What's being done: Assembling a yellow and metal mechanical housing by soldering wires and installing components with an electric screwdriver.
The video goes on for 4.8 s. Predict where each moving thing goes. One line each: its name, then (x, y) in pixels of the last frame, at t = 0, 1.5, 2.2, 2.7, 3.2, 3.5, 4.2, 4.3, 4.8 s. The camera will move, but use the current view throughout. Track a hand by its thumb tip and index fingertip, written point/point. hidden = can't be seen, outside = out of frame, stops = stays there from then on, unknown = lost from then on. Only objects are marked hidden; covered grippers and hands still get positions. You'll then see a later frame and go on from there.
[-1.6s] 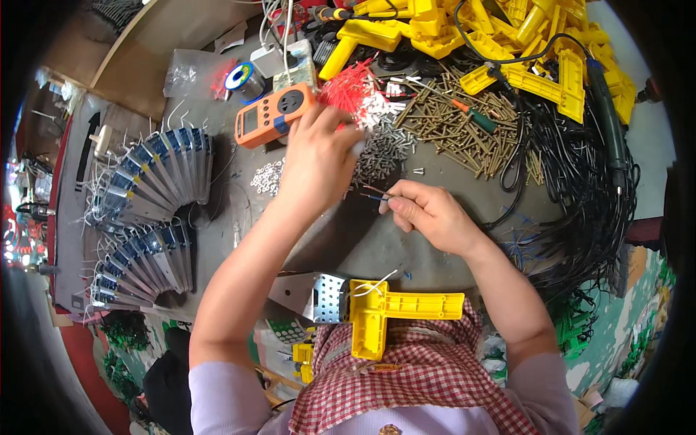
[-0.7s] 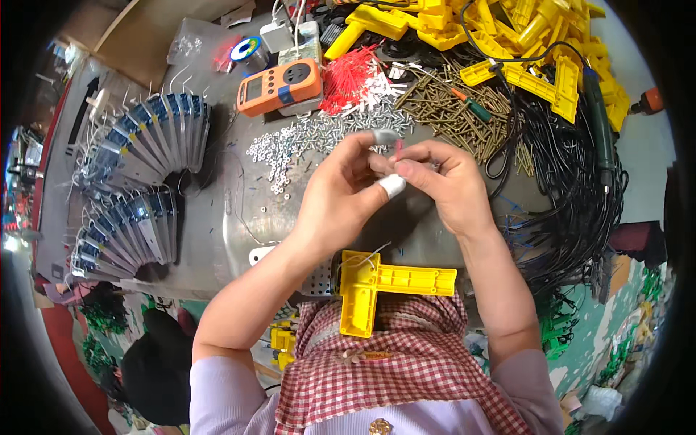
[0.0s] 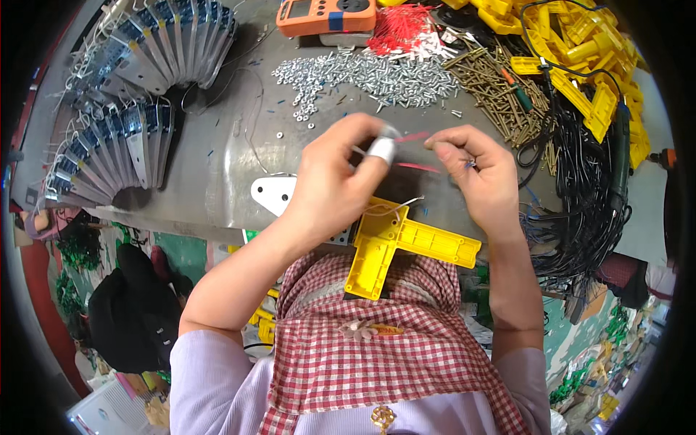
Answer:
yellow housing half with perforated metal plate: (380, 228) (380, 228) (380, 228) (386, 218) (383, 212) (390, 209) (383, 200) (383, 200) (379, 205)
black power cord with blue and brown leads: (522, 183) (516, 178) (517, 182) (514, 185) (513, 175) (514, 179) (503, 176) (510, 181) (491, 186)
indicator light with two red leads: (408, 150) (380, 227) (369, 211) (362, 218) (355, 225) (358, 205) (366, 160) (359, 165) (370, 154)
left hand: (384, 149)/(386, 140) (392, 203)/(393, 187) (382, 162)/(380, 146) (386, 170)/(384, 142) (384, 172)/(377, 115) (379, 171)/(380, 126) (360, 164)/(353, 118) (335, 183)/(333, 132) (358, 197)/(367, 177)
right hand: (432, 155)/(429, 145) (417, 193)/(419, 181) (416, 166)/(414, 161) (402, 160)/(401, 155) (408, 164)/(404, 147) (398, 168)/(394, 166) (393, 152)/(393, 144) (396, 146)/(396, 141) (397, 198)/(409, 186)

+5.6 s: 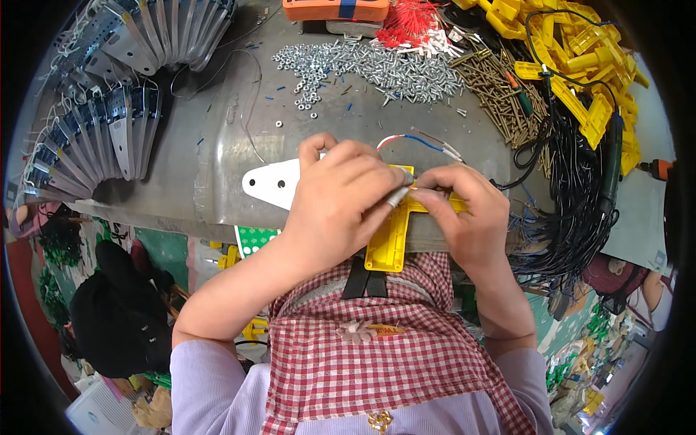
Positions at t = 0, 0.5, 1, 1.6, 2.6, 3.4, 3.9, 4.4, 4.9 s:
yellow housing half with perforated metal plate: (394, 214) (394, 216) (393, 215) (391, 233) (399, 200) (394, 206) (396, 205) (401, 203) (390, 190)
black power cord with blue and brown leads: (498, 186) (498, 186) (498, 186) (498, 186) (528, 156) (509, 183) (519, 169) (516, 181) (521, 170)
indicator light with two red leads: (389, 140) (387, 141) (385, 143) (395, 144) (384, 129) hidden hidden hidden (357, 149)
left hand: (386, 195)/(392, 182) (386, 196)/(392, 178) (385, 193)/(389, 180) (397, 218)/(405, 205) (385, 181)/(382, 170) (385, 186)/(394, 142) (386, 177)/(417, 124) (388, 171)/(398, 117) (312, 161)/(330, 110)
right hand: (412, 199)/(424, 182) (421, 190)/(423, 177) (409, 195)/(420, 184) (414, 215)/(429, 205) (438, 155)/(431, 139) (415, 177)/(415, 172) (432, 168)/(430, 154) (410, 170)/(408, 164) (427, 164)/(427, 157)

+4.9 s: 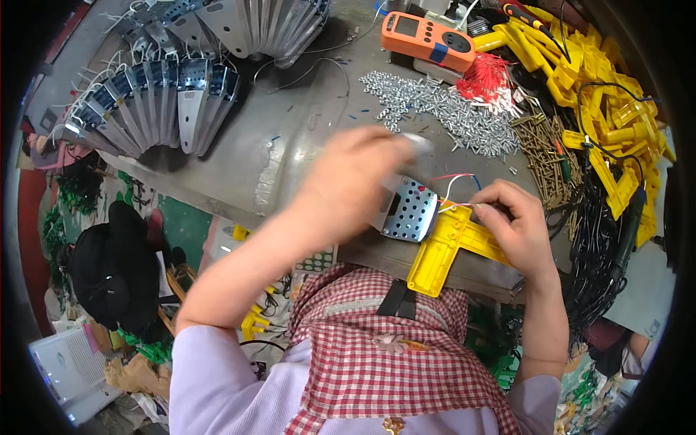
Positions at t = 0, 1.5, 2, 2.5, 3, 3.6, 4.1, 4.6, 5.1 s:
yellow housing half with perforated metal plate: (448, 228) (448, 228) (448, 228) (448, 228) (448, 228) (448, 228) (448, 228) (448, 228) (429, 231)
black power cord with blue and brown leads: (552, 228) (527, 244) stops
black and yellow soldering iron: (522, 14) (571, 108) (541, 113) (538, 110) (530, 129) (527, 127) (528, 132) (581, 69) (539, 30)
thin strand of solder wire: (343, 109) (431, 161) (437, 162) (439, 164) (442, 201) (442, 203) (446, 208) (348, 85) (357, 92)
left hand: (379, 186)/(408, 145) (409, 158)/(401, 136) (413, 156)/(405, 132) (416, 158)/(404, 134) (422, 200)/(412, 170) (417, 201)/(411, 173) (421, 204)/(415, 178) (396, 158)/(412, 134) (364, 245)/(398, 177)
right hand: (479, 210)/(479, 204) (614, 71)/(598, 80) (575, 63)/(564, 77) (571, 59)/(561, 73) (554, 74)/(543, 86) (552, 70)/(545, 87) (553, 74)/(542, 87) (597, 81)/(591, 77) (493, 164)/(489, 161)

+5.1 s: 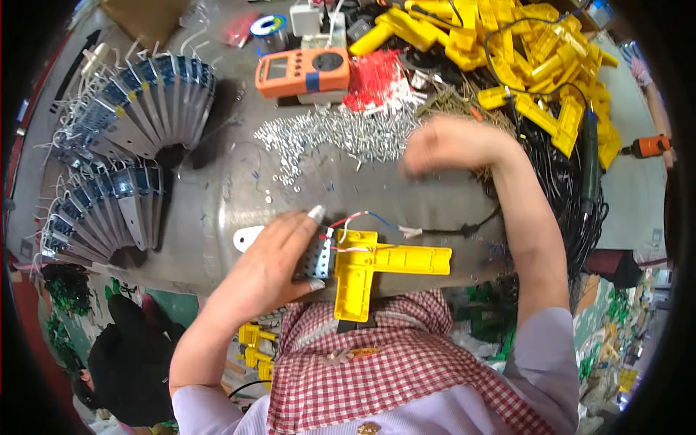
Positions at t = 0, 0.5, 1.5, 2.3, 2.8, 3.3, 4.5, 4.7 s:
yellow housing half with perforated metal plate: (355, 259) (370, 262) (366, 262) (369, 255) (361, 250) (361, 252) (356, 244) (356, 244)
black power cord with blue and brown leads: (469, 229) (473, 234) (481, 224) (484, 239) stops
indicator light with two red leads: (332, 228) (339, 226) (352, 222) hidden hidden hidden hidden hidden
green and orange screwdriver: (487, 132) (487, 132) (487, 132) (492, 126) (539, 166) (448, 231) (479, 117) (481, 101)
left hand: (309, 285)/(316, 218) (374, 255)/(381, 210) (368, 256)/(359, 239) (355, 257)/(366, 242) (356, 282)/(372, 262) (361, 291)/(372, 265) (466, 293)/(459, 262) (411, 293)/(407, 231)
right hand: (411, 167)/(410, 164) (437, 241)/(431, 239) (403, 239)/(400, 229) (498, 135)/(499, 117) (527, 170)/(522, 144) (483, 205)/(438, 256) (428, 173)/(419, 216) (525, 89)/(473, 57)

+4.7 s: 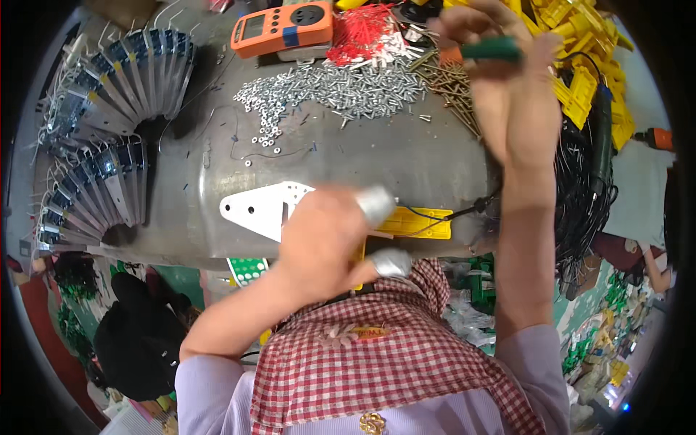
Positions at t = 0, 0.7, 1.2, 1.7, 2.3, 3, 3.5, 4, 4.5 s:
yellow housing half with perforated metal plate: (364, 226) (359, 192) (343, 191) (343, 191) (344, 185) (333, 184) (333, 188) (341, 178) (345, 181)
black power cord with blue and brown leads: (481, 204) (443, 198) (448, 186) stops
green and orange screwdriver: (478, 50) (411, 41) stops
yellow plastic housing cover: hidden hidden hidden hidden hidden hidden hidden (519, 72) (500, 224)
left hand: (398, 264)/(390, 194) (365, 215)/(396, 194) (358, 213)/(377, 188) (351, 251)/(354, 220) (354, 268)/(352, 225) (342, 262)/(339, 219) (340, 269)/(341, 223) (354, 261)/(349, 214) (353, 264)/(352, 216)
right hand: (529, 34)/outside (451, 209)/(444, 191) (403, 200)/(389, 174) (375, 208)/(355, 184) (362, 194)/(341, 164) (484, 55)/(483, 59) (507, 2)/outside (512, 83)/(515, 52) (436, 228)/(441, 182)

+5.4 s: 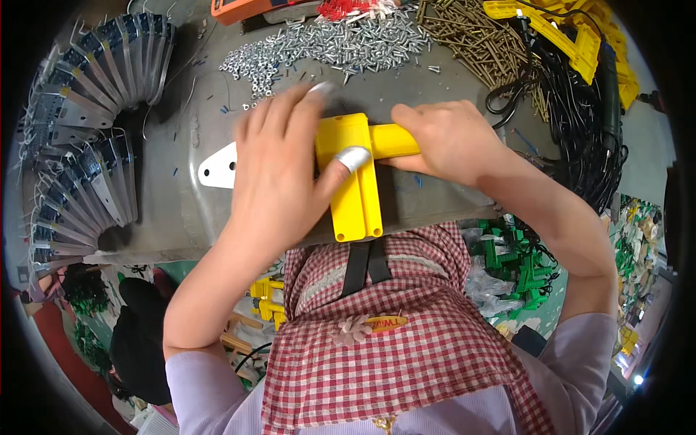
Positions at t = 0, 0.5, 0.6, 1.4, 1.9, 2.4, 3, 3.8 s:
yellow housing half with perforated metal plate: (315, 152) (315, 169) (315, 169) (315, 169) (315, 169) (315, 169) (315, 169) (321, 142)
yellow plastic housing cover: (357, 158) (377, 170) (363, 166) (363, 166) (363, 166) (363, 166) (367, 169) (371, 188)
small silver screws: hidden hidden (427, 72) (395, 240) (382, 242) (346, 253) hidden hidden
small silver screws: hidden hidden hidden (350, 50) (335, 63) (342, 119) hidden hidden
small silver screws: hidden hidden hidden hidden hidden hidden (411, 56) (448, 142)
left hand: (351, 154)/(317, 95) (375, 146)/(374, 110) (339, 89)/(350, 74) (333, 64)/(335, 55) (321, 75)/(328, 55) (338, 133)/(339, 97) (330, 148)/(345, 122) (435, 133)/(447, 118)
right hand: (396, 159)/(407, 125) (433, 80)/(433, 68) (433, 80)/(432, 67) (400, 249)/(398, 236) (395, 244)/(393, 227) (375, 270)/(360, 249) (422, 63)/(419, 59) (449, 171)/(455, 148)

